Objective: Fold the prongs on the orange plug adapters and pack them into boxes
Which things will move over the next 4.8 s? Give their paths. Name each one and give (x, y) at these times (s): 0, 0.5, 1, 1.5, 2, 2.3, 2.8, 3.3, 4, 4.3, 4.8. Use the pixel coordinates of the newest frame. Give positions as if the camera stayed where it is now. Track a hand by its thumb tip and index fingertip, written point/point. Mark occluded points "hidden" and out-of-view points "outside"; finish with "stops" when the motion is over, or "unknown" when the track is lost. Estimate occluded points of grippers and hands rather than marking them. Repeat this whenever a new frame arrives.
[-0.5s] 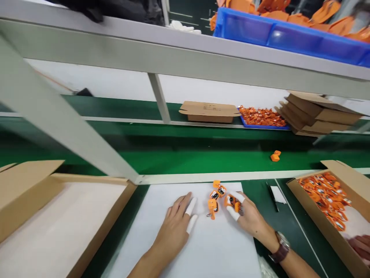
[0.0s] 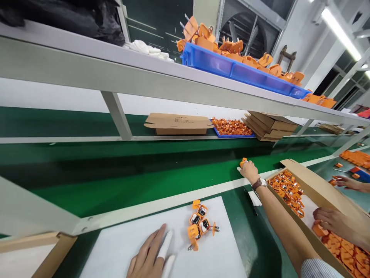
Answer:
orange plug adapter: (244, 163) (230, 169) outside outside outside outside outside outside outside outside outside
right hand: (237, 168)/(240, 163) (225, 176)/(225, 169) outside/(176, 258) outside outside outside/(187, 275) outside outside outside/(183, 272) outside/(184, 271) outside/(188, 267)

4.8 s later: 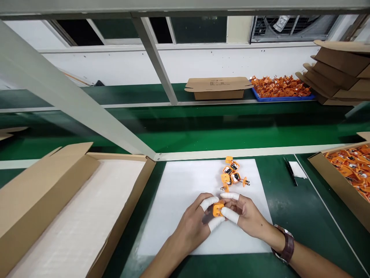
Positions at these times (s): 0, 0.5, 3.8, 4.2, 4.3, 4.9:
orange plug adapter: (218, 209) (219, 208) (91, 167) (107, 176) (143, 203) (217, 224)
left hand: (220, 217)/(220, 201) (220, 216)/(223, 203) (98, 163)/(95, 160) (113, 184)/(110, 170) (144, 212)/(145, 196) (217, 237)/(217, 214)

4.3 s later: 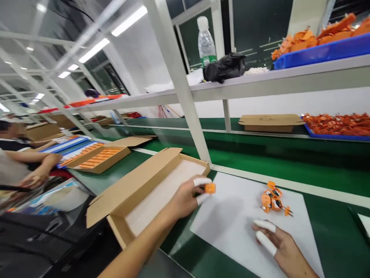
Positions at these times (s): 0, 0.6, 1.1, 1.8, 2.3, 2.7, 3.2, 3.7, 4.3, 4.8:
orange plug adapter: (210, 188) (255, 233) (253, 231) (253, 232) (252, 232) (252, 224) stops
left hand: (209, 194)/(212, 184) (254, 242)/(255, 226) (255, 240)/(255, 229) (254, 242)/(255, 222) (255, 245)/(256, 225) (254, 233)/(258, 219) (254, 225)/(255, 218) (253, 226)/(257, 215) (253, 232)/(258, 214) (253, 230)/(257, 217)
right hand: (258, 234)/(253, 223) (257, 240)/(250, 224) (254, 238)/(249, 227) (255, 235)/(251, 222) (260, 238)/(252, 226) (267, 232)/(256, 225) (264, 233)/(261, 220) (263, 233)/(257, 218) (262, 235)/(254, 218) (259, 230)/(256, 219)

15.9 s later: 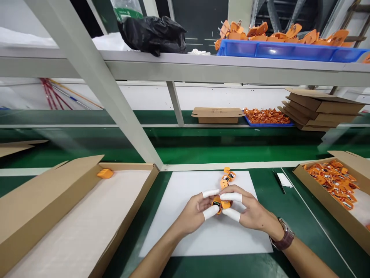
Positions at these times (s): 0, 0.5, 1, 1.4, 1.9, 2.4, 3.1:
orange plug adapter: (220, 205) (214, 204) (210, 200) (213, 201) (216, 202) (214, 202) (216, 207)
left hand: (222, 208)/(224, 194) (217, 207)/(222, 204) (213, 202)/(213, 198) (215, 201)/(215, 197) (217, 203)/(216, 200) (215, 202)/(215, 197) (217, 213)/(221, 202)
right hand: (225, 213)/(218, 200) (226, 207)/(221, 203) (224, 213)/(213, 203) (232, 208)/(216, 203) (223, 208)/(220, 198) (225, 209)/(216, 197) (218, 215)/(217, 199)

